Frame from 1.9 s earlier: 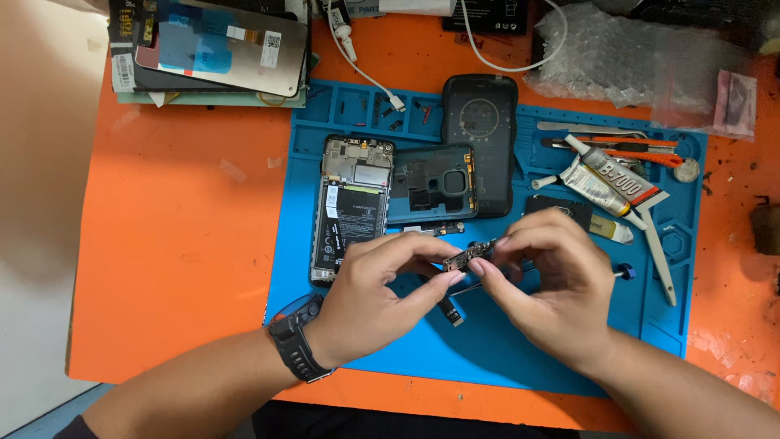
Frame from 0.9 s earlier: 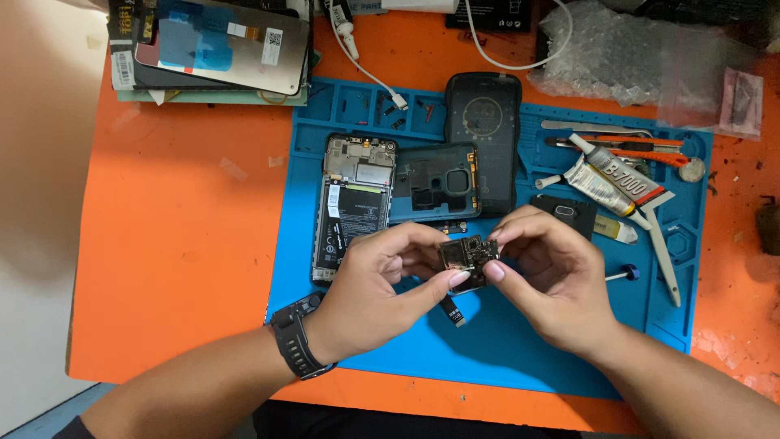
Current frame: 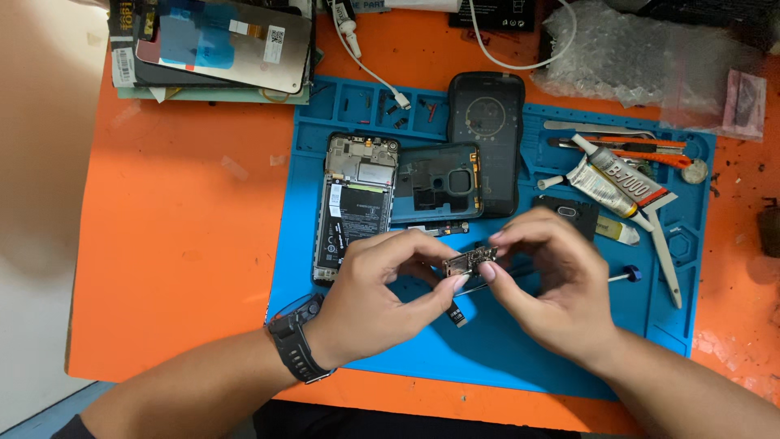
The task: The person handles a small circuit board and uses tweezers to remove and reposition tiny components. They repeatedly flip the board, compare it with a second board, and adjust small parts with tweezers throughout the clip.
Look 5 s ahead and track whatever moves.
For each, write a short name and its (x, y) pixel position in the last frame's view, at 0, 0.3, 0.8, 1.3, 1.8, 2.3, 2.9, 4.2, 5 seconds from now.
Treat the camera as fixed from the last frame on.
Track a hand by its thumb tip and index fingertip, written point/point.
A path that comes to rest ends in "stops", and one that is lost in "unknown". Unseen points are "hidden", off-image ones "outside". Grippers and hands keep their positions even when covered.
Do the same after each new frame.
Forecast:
left hand: (462, 279)/(462, 261) (458, 300)/(467, 292) (448, 289)/(438, 199) (469, 286)/(475, 251) (469, 291)/(475, 248) (469, 291)/(472, 259) (469, 293)/(471, 262) stops
right hand: (486, 268)/(494, 242) (498, 304)/(483, 275) (499, 268)/(486, 261) (488, 269)/(489, 271) (488, 270)/(484, 261) (489, 271)/(486, 270) (488, 274)/(488, 277) (490, 270)/(484, 265) (490, 269)/(482, 278)

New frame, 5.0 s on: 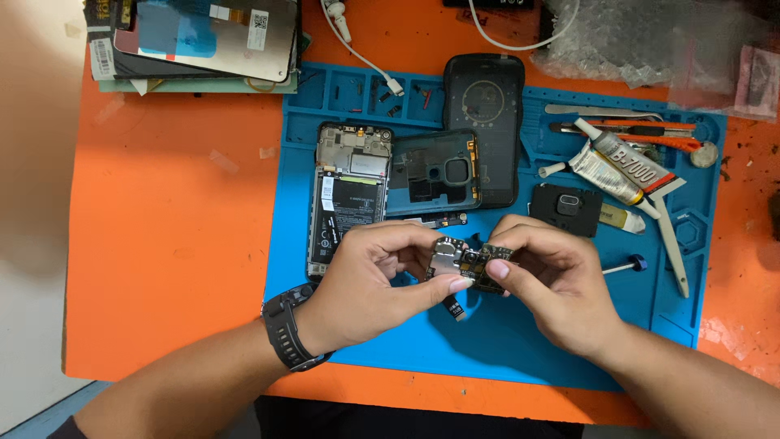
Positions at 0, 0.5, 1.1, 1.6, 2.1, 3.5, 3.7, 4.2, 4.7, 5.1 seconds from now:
phone motherboard: (470, 261) (471, 263) (471, 261) (467, 257) (447, 223) (420, 206) (420, 207) (458, 239) (464, 249) (459, 256)
small black camera module: (475, 239) (475, 239) (475, 239) (475, 239) hidden (465, 253) (465, 254) (467, 248) (470, 242) (472, 236)
left hand: (465, 285)/(465, 257) (466, 286)/(467, 258) (464, 286)/(465, 258) (463, 284)/(462, 253) (441, 256)/(438, 214) (405, 224)/(400, 201) (397, 219)/(401, 197) (442, 253)/(447, 225) (454, 266)/(453, 235) (454, 268)/(457, 236)
right hand: (489, 262)/(481, 272) (487, 265)/(487, 271) (488, 268)/(488, 266) (493, 264)/(482, 254) (547, 230)/(531, 219) (465, 270)/(473, 241) (464, 269)/(473, 253) (478, 263)/(485, 246) (476, 262)/(495, 240) (473, 274)/(499, 246)

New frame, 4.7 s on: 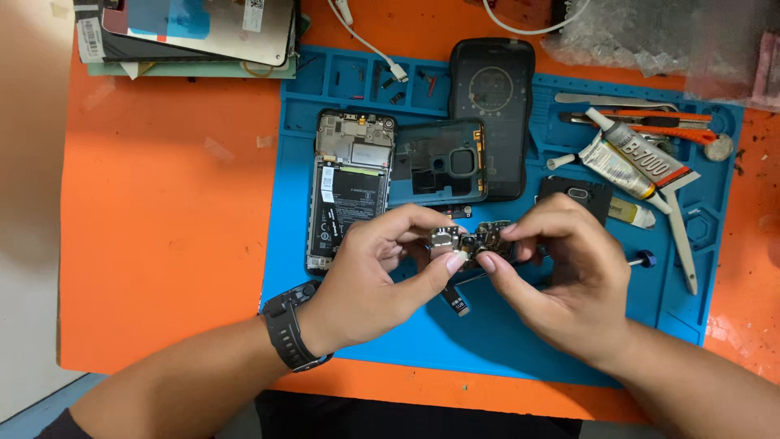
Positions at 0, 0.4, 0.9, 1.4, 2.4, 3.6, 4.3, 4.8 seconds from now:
phone motherboard: (470, 244) (465, 251) (466, 248) (465, 252) (474, 242) (477, 246) (464, 201) (448, 190)
left hand: (460, 262)/(459, 229) (460, 263)/(463, 230) (462, 260)/(456, 230) (463, 259)/(455, 239) (460, 258)/(456, 236) (467, 275)/(461, 235) (445, 248)/(433, 222) (433, 234)/(416, 211)
right hand: (482, 258)/(503, 235) (479, 270)/(507, 241) (478, 271)/(496, 228) (477, 273)/(489, 235) (486, 258)/(498, 232) (485, 265)/(494, 243) (556, 216)/(562, 203) (480, 240)/(480, 225)

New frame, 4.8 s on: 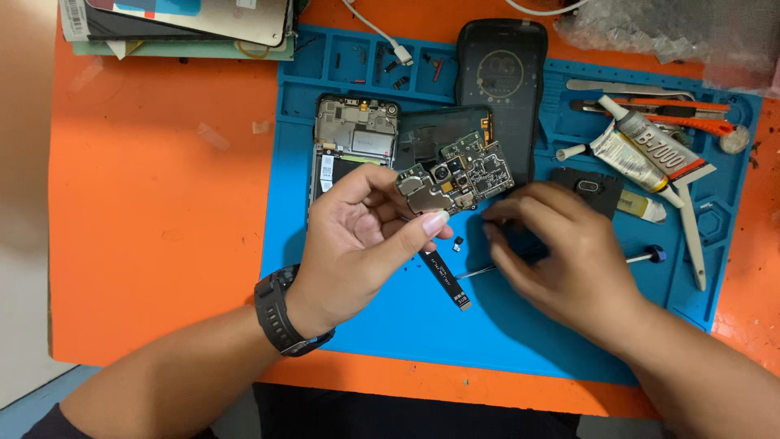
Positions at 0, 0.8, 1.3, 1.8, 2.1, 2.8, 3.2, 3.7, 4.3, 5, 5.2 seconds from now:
phone motherboard: (455, 179) (460, 185) (463, 189) (459, 202) (460, 203) (459, 204) (460, 204) (459, 206) stops
small black camera module: (490, 221) (504, 229) (513, 224) (521, 219) (520, 218) (524, 220) (517, 222) stops
left hand: (437, 225)/(420, 201) (441, 227)/(429, 206) (436, 221)/(429, 200) (425, 210)/(426, 191) (425, 212)/(429, 192) (423, 213)/(427, 193) (424, 214)/(429, 195) stops
right hand: (485, 232)/(486, 216) (506, 241)/(510, 209) (516, 237)/(529, 208) (524, 230)/(524, 213) (524, 231)/(521, 211) (523, 230)/(531, 215) (515, 237)/(525, 218) stops

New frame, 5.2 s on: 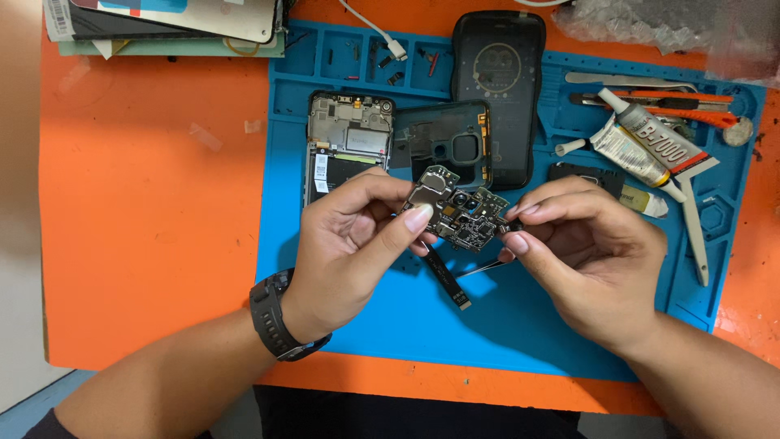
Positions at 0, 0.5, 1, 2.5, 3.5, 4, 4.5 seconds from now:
phone motherboard: (457, 211) (457, 210) (456, 209) (467, 215) (467, 214) (469, 219) (481, 235)
small black camera module: (512, 226) (521, 224) (528, 219) (517, 212) (516, 210) hidden hidden
left hand: (423, 218)/(428, 201) (421, 218)/(428, 201) (422, 217)/(427, 196) (437, 229)/(439, 204) (439, 230)/(440, 208) (442, 232)/(444, 210) (453, 259)/(447, 232)
right hand: (511, 240)/(526, 221) (523, 233)/(529, 215) (529, 225)/(528, 214) (516, 226)/(521, 206) (516, 222)/(517, 204) (516, 223)/(529, 204) (531, 234)/(594, 231)

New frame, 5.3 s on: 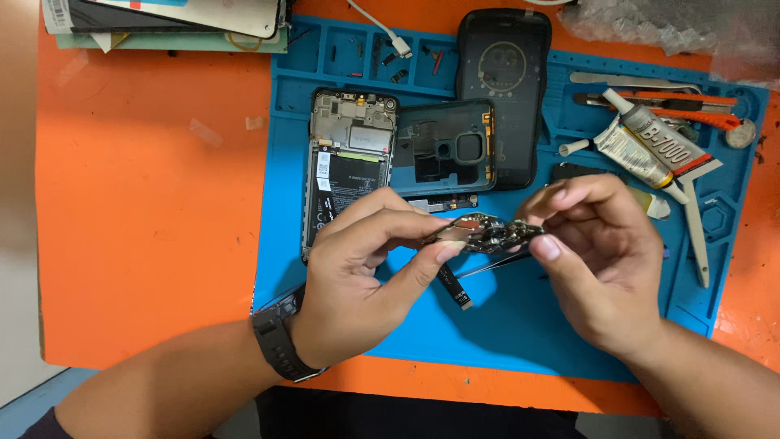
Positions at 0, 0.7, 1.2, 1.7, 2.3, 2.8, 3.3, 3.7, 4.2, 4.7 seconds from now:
phone motherboard: (483, 233) (483, 234) (486, 240) (487, 243) (483, 231) (487, 252) (513, 273) (508, 265) (480, 222) (479, 232)
left hand: (451, 247)/(453, 221) (450, 248)/(448, 224) (455, 252)/(453, 229) (459, 255)/(460, 234) (448, 236)/(448, 219) (457, 262)/(456, 237) (452, 329)/(474, 310) (452, 311)/(474, 298) (450, 239)/(437, 226) (467, 252)/(466, 222)
right hand: (539, 242)/(560, 207) (533, 238)/(542, 230) (539, 238)/(542, 232) (542, 239)/(542, 233) (541, 250)/(540, 223) (540, 250)/(541, 240) (577, 289)/(575, 251) (570, 271)/(568, 246) (532, 246)/(542, 216) (514, 239)/(523, 230)

